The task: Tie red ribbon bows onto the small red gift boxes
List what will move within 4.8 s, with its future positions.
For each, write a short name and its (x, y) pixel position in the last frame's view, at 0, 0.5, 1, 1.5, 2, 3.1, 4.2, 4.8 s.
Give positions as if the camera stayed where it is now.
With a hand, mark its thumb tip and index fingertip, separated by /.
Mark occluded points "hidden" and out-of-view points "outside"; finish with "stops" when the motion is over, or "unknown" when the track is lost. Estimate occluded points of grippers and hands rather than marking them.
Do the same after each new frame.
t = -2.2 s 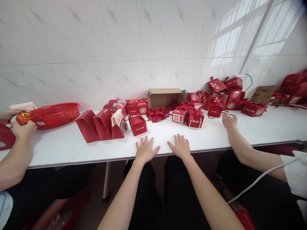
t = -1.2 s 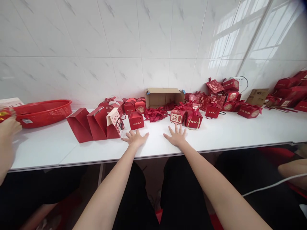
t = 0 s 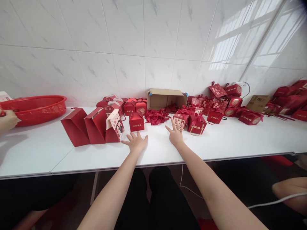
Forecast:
left hand: (146, 135)/(138, 133) (146, 136)/(137, 133) (147, 134)/(137, 131) (151, 131)/(154, 129) (151, 130)/(153, 126) (150, 130)/(151, 127) (152, 129)/(154, 124) (157, 128)/(160, 123)
right hand: (172, 133)/(166, 127) (167, 131)/(166, 134) (167, 131)/(164, 130) (162, 131)/(159, 134) (163, 131)/(159, 135) (166, 130)/(163, 131) (158, 130)/(159, 130) (185, 119)/(181, 122)

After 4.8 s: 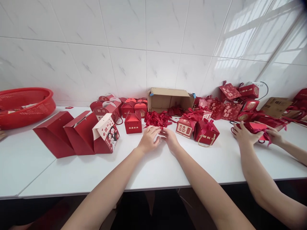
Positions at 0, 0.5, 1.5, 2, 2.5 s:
red satin ribbon: (162, 132) (158, 133) (155, 134) (155, 133) (162, 130)
left hand: (158, 137)/(162, 130) (154, 138)/(156, 129) (149, 132)/(151, 123) (152, 132)/(154, 131) (150, 135)/(155, 135)
right hand: (194, 127)/(188, 130) (164, 126)/(163, 128) (159, 130)/(152, 135) (158, 131)/(155, 131) unknown

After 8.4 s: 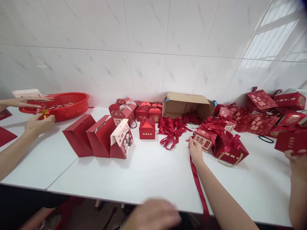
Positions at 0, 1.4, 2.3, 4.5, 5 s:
small red gift box with petal flaps: (147, 130) (161, 137) (165, 147) (166, 149) (172, 152)
red satin ribbon: (198, 184) (182, 165) (185, 166) (198, 152) (186, 152)
left hand: (153, 203)/(159, 197) (159, 138)/(159, 127) (163, 142)/(168, 139) (159, 132)/(158, 135) (162, 134)/(162, 136)
right hand: (188, 137)/(185, 140) (165, 134)/(171, 142) (165, 141)/(174, 148) (199, 118)/(203, 119) (166, 140)/(169, 136)

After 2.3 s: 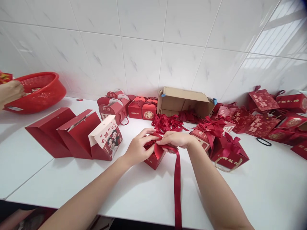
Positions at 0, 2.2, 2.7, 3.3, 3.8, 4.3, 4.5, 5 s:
small red gift box with petal flaps: (154, 152) (156, 154) (162, 159) (163, 161) (163, 161) (163, 161) (163, 162) (165, 171)
red satin ribbon: (177, 176) (194, 165) (179, 159) (180, 162) (180, 161) (175, 159) (175, 163) (173, 165)
left hand: (154, 143)/(161, 140) (150, 132)/(149, 135) (153, 135)/(153, 137) (153, 135)/(155, 139) (155, 136)/(154, 141) (144, 132)/(145, 133) (159, 140)/(157, 143) (147, 157)/(140, 167)
right hand: (156, 143)/(166, 152) (198, 120)/(203, 121) (156, 142)/(161, 138) (157, 140)/(160, 138) (157, 139)/(161, 137) (175, 139)/(186, 142) (174, 154)/(185, 153) (176, 165)/(182, 163)

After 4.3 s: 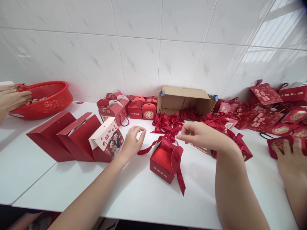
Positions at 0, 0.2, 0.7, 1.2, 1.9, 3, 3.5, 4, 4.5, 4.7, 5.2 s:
small red gift box with petal flaps: (165, 162) (165, 163) (167, 172) (167, 173) (161, 177) (159, 197) stops
red satin ribbon: (177, 160) (177, 163) (175, 165) (169, 161) (162, 167) (160, 176) (161, 203) outside (149, 224) (137, 207) (139, 202)
left hand: (145, 133)/(146, 134) (160, 140)/(159, 143) (149, 158)/(142, 168) (133, 157)/(118, 164) (126, 167)/(107, 173) (101, 145)/(98, 156) (89, 116)/(101, 126) (124, 134)/(124, 121) (132, 119)/(126, 118) (129, 113)/(130, 113) (137, 113)/(133, 117)
right hand: (177, 139)/(188, 141) (176, 154)/(187, 152) (178, 166)/(184, 163) (195, 159)/(207, 167) (185, 168)/(194, 177) (228, 144)/(209, 148) (269, 128)/(210, 127) (223, 147)/(208, 124) (204, 149)/(199, 131) (204, 138)/(201, 125) (222, 125)/(213, 116)

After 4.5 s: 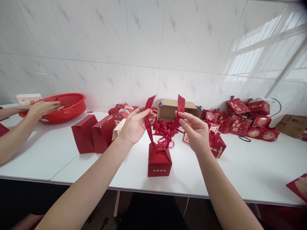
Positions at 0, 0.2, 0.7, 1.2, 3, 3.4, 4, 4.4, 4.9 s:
red satin ribbon: (158, 146) (153, 140) (155, 137) (156, 136) (161, 127) (162, 138) (161, 154) stops
left hand: (150, 110)/(147, 110) (149, 107)/(149, 107) (153, 106)/(150, 109) (158, 106)/(153, 110) (165, 118)/(164, 120) (138, 132)/(137, 128) (131, 156)/(132, 155) (156, 154)/(157, 151) (156, 155)/(154, 151)
right hand: (180, 121)/(178, 114) (180, 116)/(179, 112) (185, 109)/(184, 108) (186, 107)/(185, 108) (173, 125)/(163, 126) (196, 138)/(193, 136) (200, 156)/(200, 150) (167, 166)/(164, 147) (167, 165)/(165, 148)

